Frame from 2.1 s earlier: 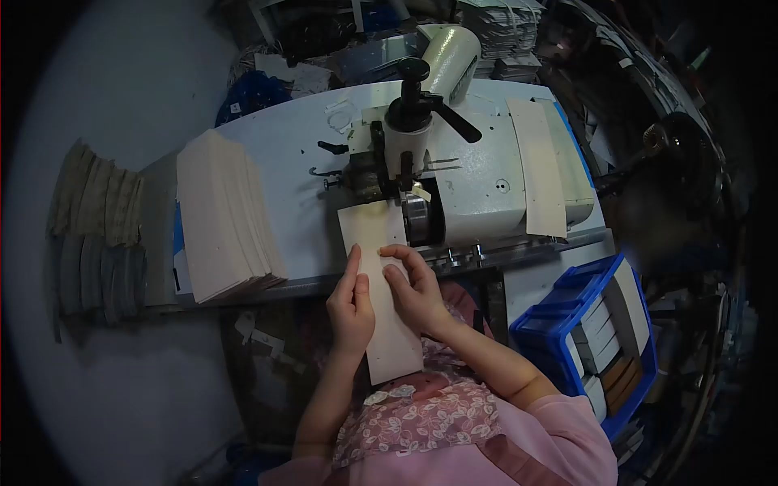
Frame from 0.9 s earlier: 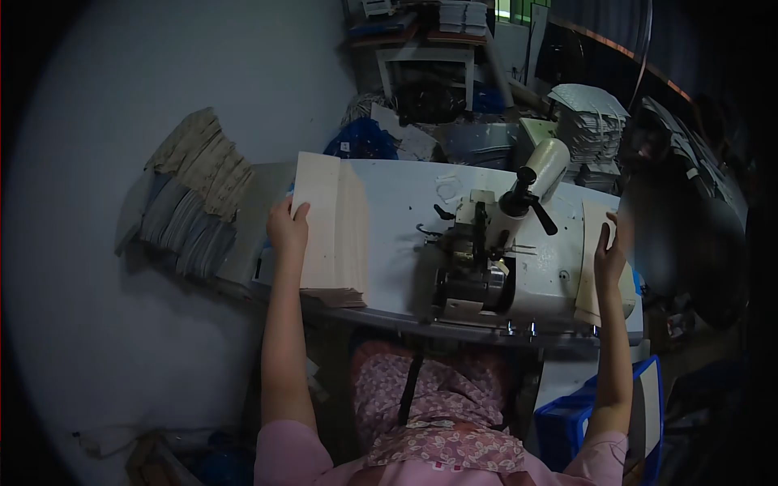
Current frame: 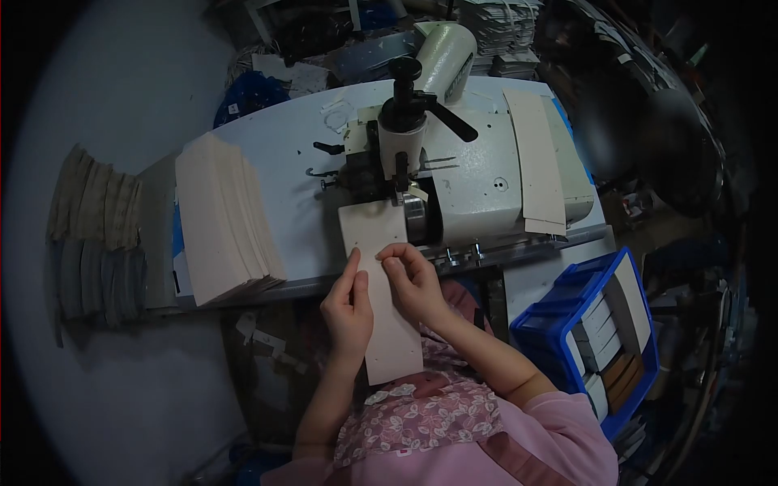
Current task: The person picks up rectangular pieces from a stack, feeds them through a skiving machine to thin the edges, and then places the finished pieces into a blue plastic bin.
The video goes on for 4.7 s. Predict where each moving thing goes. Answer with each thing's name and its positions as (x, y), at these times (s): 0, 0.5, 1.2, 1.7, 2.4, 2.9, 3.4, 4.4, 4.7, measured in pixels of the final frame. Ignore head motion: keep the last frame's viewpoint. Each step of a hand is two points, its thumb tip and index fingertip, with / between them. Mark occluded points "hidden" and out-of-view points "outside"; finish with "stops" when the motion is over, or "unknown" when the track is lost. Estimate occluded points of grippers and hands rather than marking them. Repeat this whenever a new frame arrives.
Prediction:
beige rectangular piece: (384, 294) (407, 304) (380, 296) (413, 284) (555, 157) (538, 151) stops
beige rectangular piece: (209, 219) (209, 219) (209, 219) (209, 219) (202, 219) (368, 288) (382, 296) (375, 290) (379, 296)
left hand: (362, 273)/(356, 250) (456, 302)/(457, 284) (367, 281)/(352, 253) (405, 268)/(396, 238) (194, 206)/(183, 210) (355, 300)/(333, 265) (369, 274)/(359, 248) (366, 289)/(344, 260) (365, 279)/(355, 253)
right hand: (386, 262)/(382, 258) (458, 299)/(511, 220) (384, 279)/(383, 258) (426, 265)/(422, 253) (535, 115)/(544, 100) (382, 287)/(382, 266) (393, 266)/(387, 259) (391, 308)/(405, 266) (391, 270)/(382, 259)

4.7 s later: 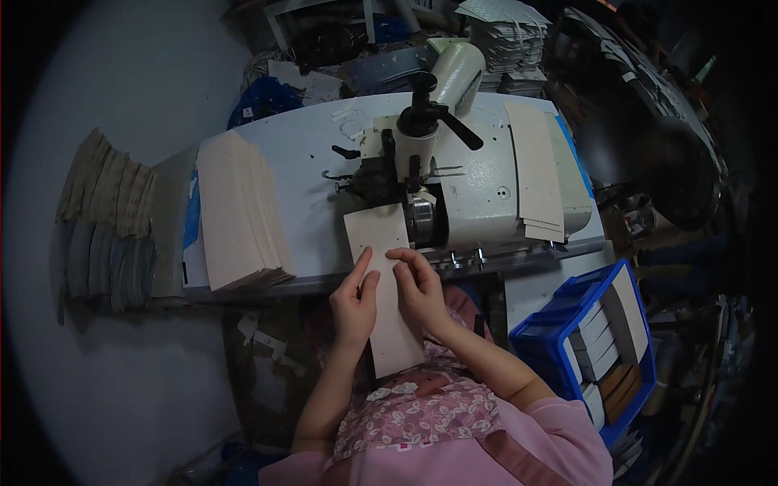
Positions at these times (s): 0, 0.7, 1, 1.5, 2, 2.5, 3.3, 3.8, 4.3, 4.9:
beige rectangular piece: (387, 292) (574, 235) (567, 190) (536, 172) (536, 172) (536, 172) (536, 172) (536, 172) (536, 172) hidden
beige rectangular piece: (227, 211) (227, 211) (225, 207) (367, 279) (390, 300) (469, 283) (379, 300) (398, 290) (587, 244) (533, 169)
left hand: (375, 273)/(367, 249) (276, 199)/(263, 180) (217, 195)/(209, 199) (350, 290)/(318, 250) (374, 274)/(366, 251) (455, 285)/(447, 274) (361, 282)/(356, 260) (385, 259)/(382, 241) (285, 223)/(278, 202) (474, 422)/(475, 396)
right hand: (399, 266)/(392, 255) (576, 209)/(565, 198) (570, 152)/(561, 144) (431, 255)/(434, 233) (400, 267)/(395, 261) (469, 289)/(524, 240) (385, 278)/(382, 267) (407, 258)/(403, 253) (594, 219)/(585, 208) (534, 135)/(537, 125)

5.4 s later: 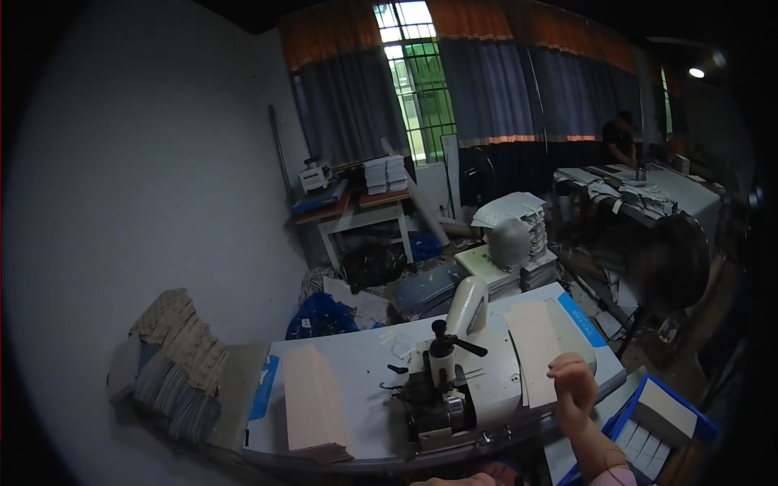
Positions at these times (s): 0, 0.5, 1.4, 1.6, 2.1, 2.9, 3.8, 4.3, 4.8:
beige rectangular piece: (306, 399) (306, 399) (306, 399) (306, 399) (306, 399) (294, 395) (434, 460) (428, 462) (437, 458)
left hand: (485, 461)/(491, 465) (480, 464)/(487, 467) outside outside outside (285, 379)/(273, 374) outside (396, 445)/(380, 425) (420, 441)/(417, 429)
right hand: (556, 379)/(554, 381) (517, 468)/(515, 476) outside outside outside (472, 447)/(464, 445) (436, 458)/(432, 451) (433, 451)/(429, 447) (442, 437)/(437, 436)

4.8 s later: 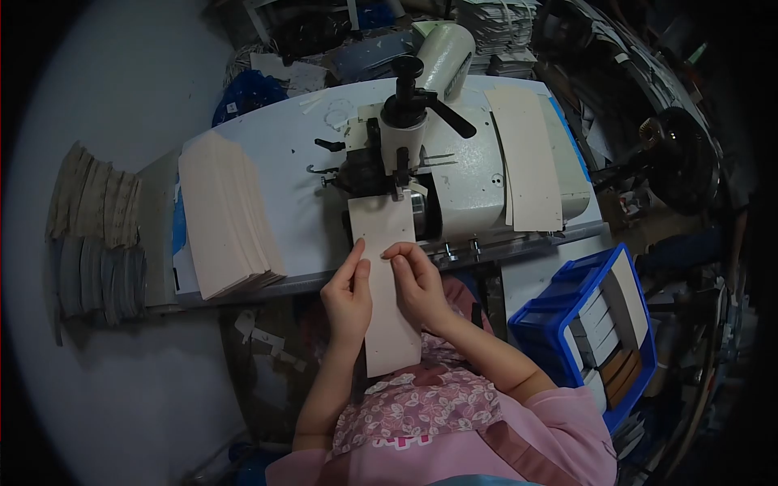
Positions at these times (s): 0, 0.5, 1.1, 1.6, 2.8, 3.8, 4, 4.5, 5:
beige rectangular piece: (389, 286) (387, 290) (380, 290) (383, 291) (533, 163) stops
beige rectangular piece: (213, 215) (213, 215) (213, 215) (213, 215) (246, 217) (444, 278) (400, 298) (382, 292) (427, 278)
left hand: (366, 262)/(361, 242) (442, 293)/(449, 274) (357, 286)/(355, 261) (362, 279)/(359, 256) (238, 244)/(205, 216) (433, 270)/(424, 250) (443, 297)/(439, 280) (356, 285)/(349, 257) (408, 265)/(407, 236)
right hand: (397, 258)/(389, 255) (453, 301)/(473, 244) (387, 284)/(387, 259) (396, 271)/(392, 251) (489, 194)/(489, 175) (458, 271)/(500, 232) (448, 309)/(450, 244) (388, 292)/(395, 254) (442, 262)/(439, 243)

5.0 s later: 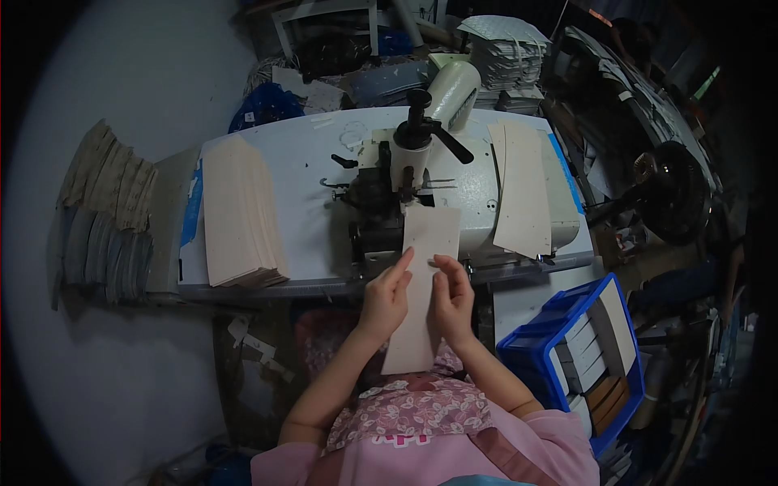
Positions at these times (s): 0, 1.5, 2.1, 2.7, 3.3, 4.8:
beige rectangular piece: (422, 289) (526, 192) (526, 192) (526, 192) (526, 192) hidden
beige rectangular piece: (231, 211) (382, 299) (390, 292) (378, 304) (416, 292) (525, 188)
beige rectangular piece: hidden (232, 211) (232, 211) (232, 211) (232, 211) (377, 298)
left hand: (406, 273)/(407, 247) (371, 281)/(359, 255) (428, 318)/(439, 300) (367, 289)/(357, 261) (408, 270)/(402, 243) (363, 281)/(357, 260)
right hand: (436, 274)/(435, 257) (394, 276)/(386, 272) (425, 333)/(433, 267) (381, 287)/(380, 265) (428, 265)/(426, 251) (384, 274)/(379, 264)

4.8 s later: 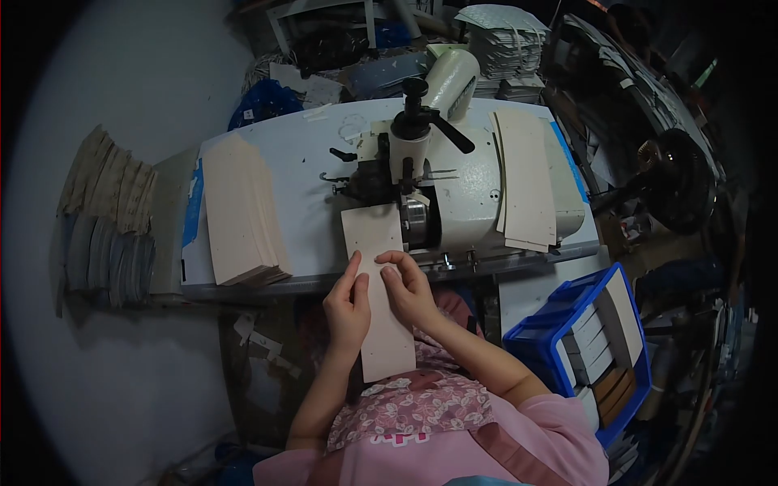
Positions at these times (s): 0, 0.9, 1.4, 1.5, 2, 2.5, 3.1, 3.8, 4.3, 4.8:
beige rectangular piece: (381, 293) (373, 264) (379, 292) (380, 291) (496, 240) (535, 177) (527, 177) stops
beige rectangular piece: (232, 210) (232, 210) (232, 210) (232, 210) (232, 210) (221, 208) (374, 296) (438, 281) (374, 261) (380, 291)
left hand: (365, 277)/(358, 255) (368, 274)/(341, 240) (365, 274)/(356, 244) (369, 272)/(361, 243) (327, 211)/(303, 180) (213, 211)/(197, 209) (359, 285)/(353, 261) (429, 272)/(420, 255) (363, 270)/(338, 237) (363, 273)/(354, 244)
right hand: (386, 269)/(381, 259) (395, 311)/(410, 257) (387, 271)/(385, 254) (391, 268)/(388, 252) (510, 209)/(518, 191) (527, 145)/(533, 128) (383, 275)/(378, 264) (456, 270)/(493, 236) (396, 310)/(409, 258) (392, 269)/(388, 251)

